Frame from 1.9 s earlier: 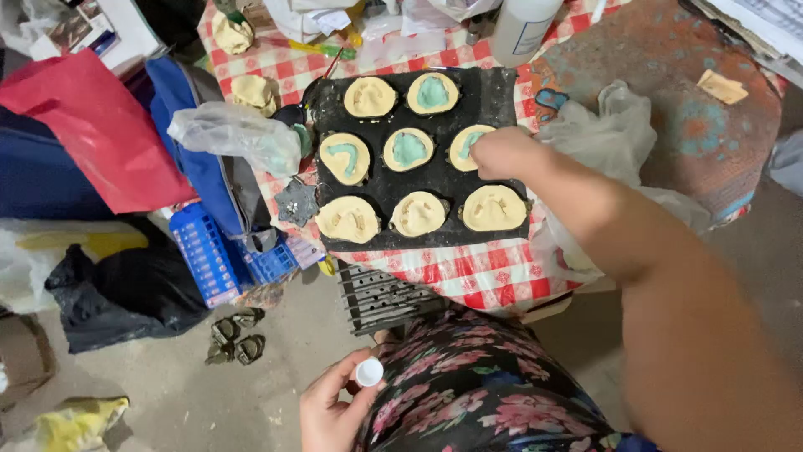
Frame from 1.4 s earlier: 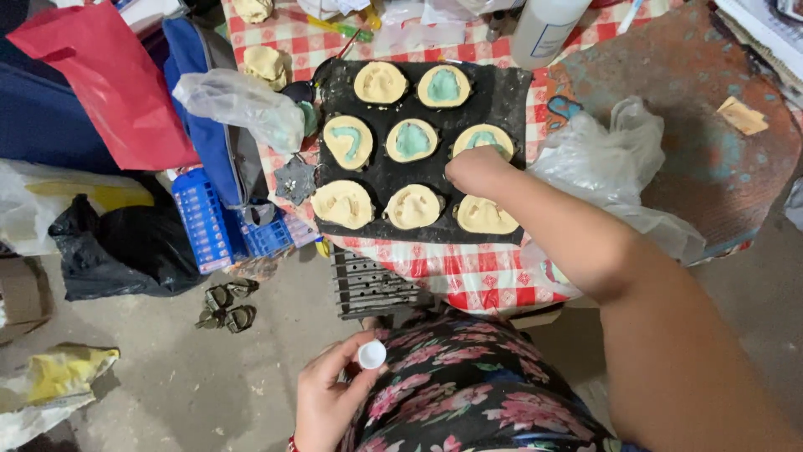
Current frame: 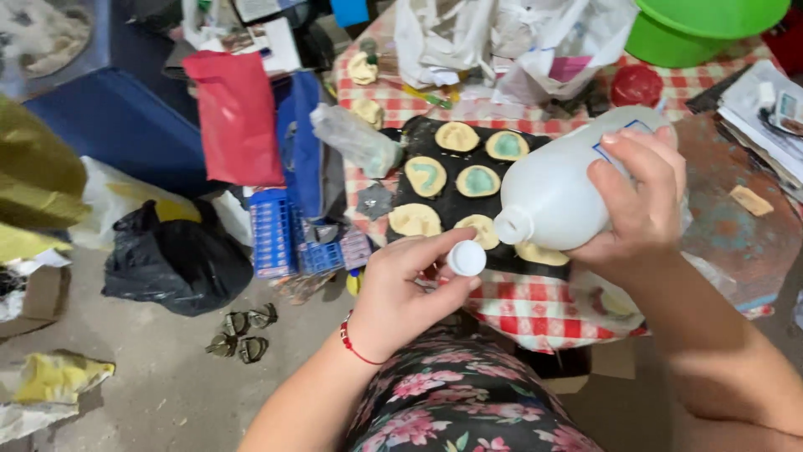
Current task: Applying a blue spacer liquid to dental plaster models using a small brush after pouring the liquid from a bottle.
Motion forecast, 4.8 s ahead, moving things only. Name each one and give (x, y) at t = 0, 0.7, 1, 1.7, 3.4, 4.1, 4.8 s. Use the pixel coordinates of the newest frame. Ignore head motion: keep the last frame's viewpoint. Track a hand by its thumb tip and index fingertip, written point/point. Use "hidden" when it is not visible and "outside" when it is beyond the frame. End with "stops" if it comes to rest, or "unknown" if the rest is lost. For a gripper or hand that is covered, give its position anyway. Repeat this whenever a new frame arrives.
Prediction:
small white bottle cap: (467, 259) (386, 301) (395, 299) (408, 294) (394, 386) (414, 392) (396, 386)
translucent white plastic bottle with blue label: (583, 182) (498, 201) (508, 201) (510, 214) (598, 104) (587, 129) (587, 129)
left hand: (471, 277)/(473, 236) (399, 325)/(391, 278) (406, 326)/(397, 276) (415, 322)/(412, 270) (383, 367)/(405, 373) (414, 392)/(412, 375) (411, 403)/(401, 364)
right hand: (528, 228)/(594, 171) (479, 233)/(476, 216) (488, 236)/(481, 216) (480, 258)/(497, 208) (590, 128)/(618, 112) (522, 139)/(518, 130) (747, 345)/(736, 340)

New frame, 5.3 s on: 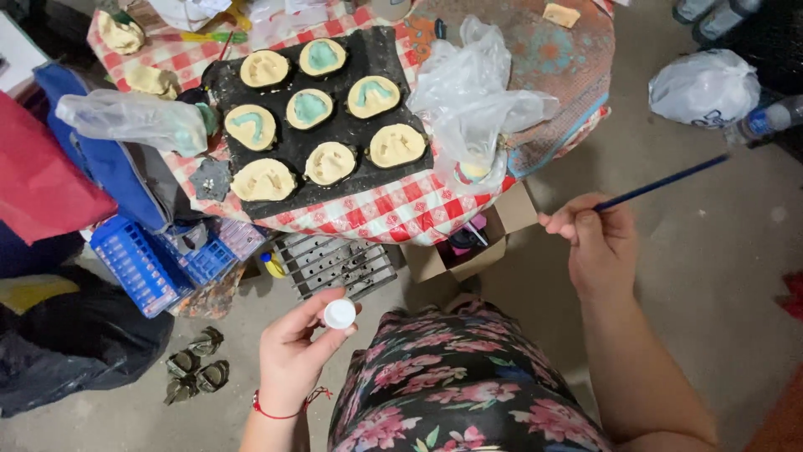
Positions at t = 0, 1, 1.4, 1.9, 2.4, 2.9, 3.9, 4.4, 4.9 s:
small white bottle cap: (339, 314) (462, 195) (449, 176) (420, 190) (437, 201) (447, 204) (451, 200) (451, 197) (436, 186)
small blue-handled paintbrush: (640, 192) (552, 101) (523, 113) (411, 85) (389, 115) (389, 84) (412, 82) (430, 117) (444, 125)
left hand: (352, 329)/(340, 296) (479, 201)/(448, 183) (465, 183)/(441, 162) (434, 196)/(412, 178) (454, 205)/(432, 188) (458, 211)/(442, 191) (465, 207)/(445, 188) (466, 203)/(446, 184) (449, 192)/(430, 173)
right hand: (583, 208)/(569, 210) (515, 136)/(501, 141) (480, 145)/(472, 147) (393, 116)/(392, 120) (382, 136)/(378, 135) (379, 109)/(377, 113) (402, 105)/(402, 108) (414, 122)/(411, 124) (424, 134)/(424, 136)

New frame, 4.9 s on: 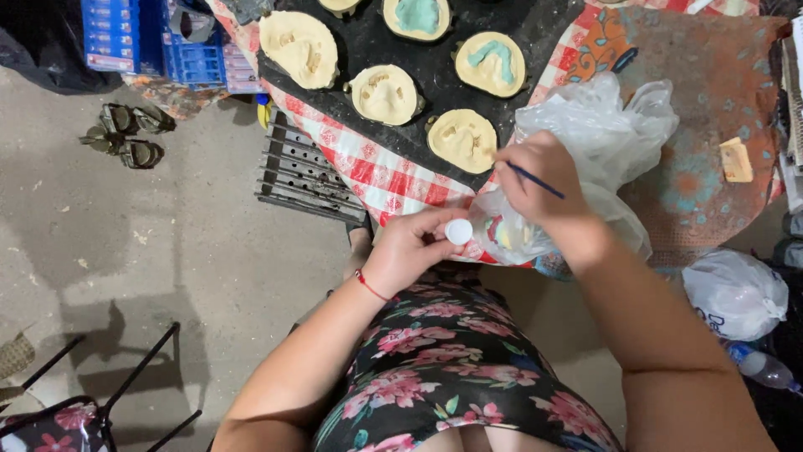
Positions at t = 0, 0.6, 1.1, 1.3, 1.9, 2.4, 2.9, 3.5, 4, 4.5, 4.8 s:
small white bottle cap: (459, 231) (460, 202) (449, 206) (450, 208) (445, 211) (439, 215) (441, 217) (445, 223) (445, 206) (444, 204) (439, 212)
small blue-handled paintbrush: (526, 175) (533, 242) (521, 148) (512, 147) (488, 107) (468, 109) (506, 134) (531, 129) (542, 169) (522, 182) (510, 95)
left hand: (464, 248)/(466, 214) (465, 216)/(465, 182) (460, 223)/(457, 190) (456, 226)/(453, 194) (453, 229)/(451, 195) (443, 230)/(445, 201) (447, 237)/(446, 205) (450, 241)/(450, 208) (449, 225)/(447, 191) (452, 219)/(452, 185) (444, 228)/(443, 197)
right hand: (499, 163)/(497, 163) (492, 224)/(481, 222) (500, 155)/(499, 151) (494, 155)/(492, 153) (479, 128)/(487, 128) (462, 109)/(494, 122) (482, 150)/(481, 148) (502, 151)/(496, 148) (505, 176)/(500, 172) (485, 180)/(485, 185) (481, 114)/(480, 114)

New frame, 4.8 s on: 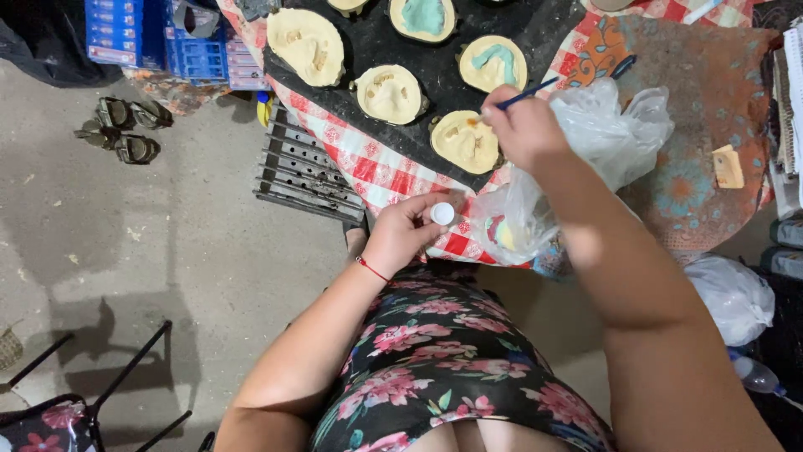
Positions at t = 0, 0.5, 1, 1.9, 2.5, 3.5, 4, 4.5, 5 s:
small blue-handled paintbrush: (513, 100) (514, 97) (501, 91) (495, 100) (479, 105) (595, 80) (625, 125) (533, 151) (551, 148)
left hand: (446, 229)/(446, 199) (446, 238)/(447, 208) (445, 240)/(446, 210) (445, 242)/(446, 212) (443, 243)/(444, 212) (438, 221)/(435, 183) (438, 211)/(435, 182) (432, 192)/(436, 174) (472, 120)/(470, 122)
right hand: (485, 119)/(484, 118) (485, 113)/(483, 117) (471, 115)/(469, 117) (462, 117)/(458, 118) (462, 126)/(462, 124) (556, 84)/(548, 89) (591, 103)/(576, 94) (518, 170)/(527, 139) (532, 155)/(542, 143)

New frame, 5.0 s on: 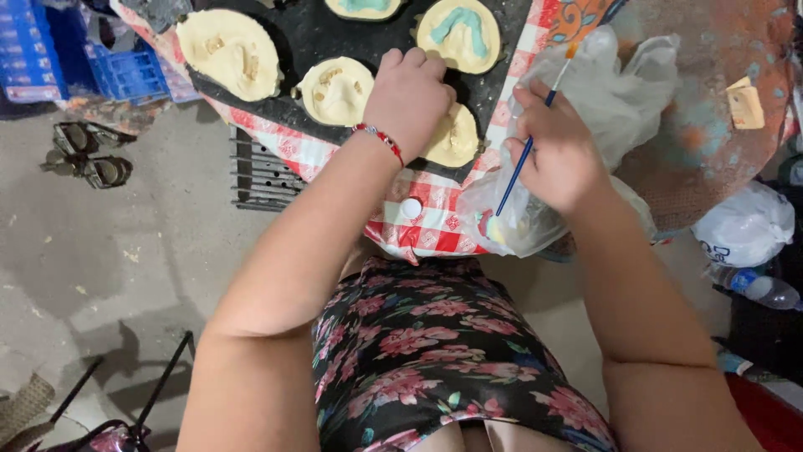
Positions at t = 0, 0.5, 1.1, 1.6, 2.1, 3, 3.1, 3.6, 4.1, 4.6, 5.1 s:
small blue-handled paintbrush: (534, 129) (543, 138) (544, 145) (569, 168) (526, 194) (557, 206) (565, 209) (565, 221) (590, 218) (609, 244) (625, 255)
left hand: (441, 105)/(440, 106) (420, 134)/(436, 121) (417, 125)/(431, 122) (427, 115)/(424, 112) (426, 104)/(431, 86) (422, 133)/(432, 121) (420, 135)/(433, 121) (419, 125)/(429, 123) (425, 93)/(420, 96) (419, 109)/(429, 87) (387, 150)/(395, 141)
right hand: (514, 139)/(524, 125) (519, 143)/(534, 144) (522, 150)/(533, 153) (538, 170)/(552, 180) (489, 189)/(508, 201) (523, 197)/(541, 212) (531, 200)/(548, 215) (534, 210)/(550, 229) (556, 205)/(574, 226) (576, 227)/(593, 244) (588, 233)/(605, 259)

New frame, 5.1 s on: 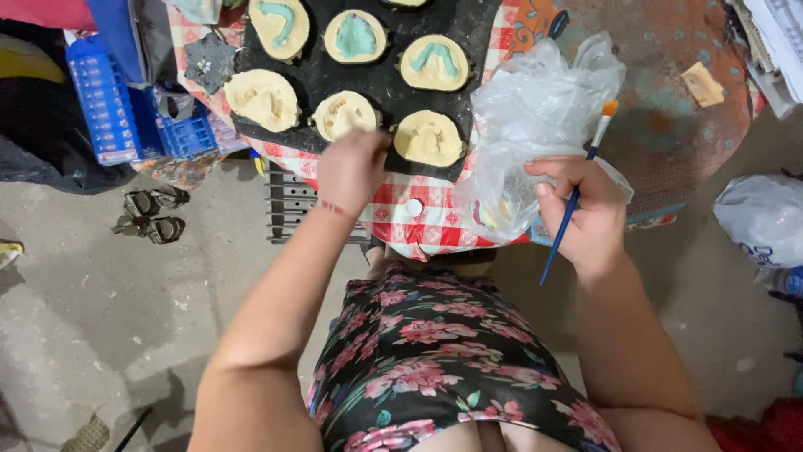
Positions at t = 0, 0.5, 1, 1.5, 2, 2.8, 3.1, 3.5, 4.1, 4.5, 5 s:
small white bottle cap: (413, 207) (413, 207) (414, 207) (407, 201) (396, 200) (389, 208) (391, 209) (396, 211) (399, 217) (401, 219) (404, 223)
small blue-handled paintbrush: (575, 193) (544, 196) (482, 225) (468, 215) (454, 101) (429, 89) (439, 84) (452, 90) (433, 113) (436, 113) (429, 103)
left hand: (383, 154)/(388, 146) (381, 177)/(387, 172) (424, 219)/(416, 196) (421, 214)/(409, 187) (406, 213)/(395, 188) (399, 222)/(386, 195) (400, 221)/(386, 196) (405, 224)/(394, 198) (405, 232)/(397, 205) (408, 234)/(398, 207) (411, 237)/(402, 210)
right hand: (542, 181)/(560, 200) (512, 193)/(523, 192) (455, 223)/(447, 213) (440, 213)/(434, 206) (430, 123)/(433, 121) (421, 112)/(425, 107) (428, 104)/(431, 102) (428, 107)/(429, 111) (412, 120)/(413, 124) stops

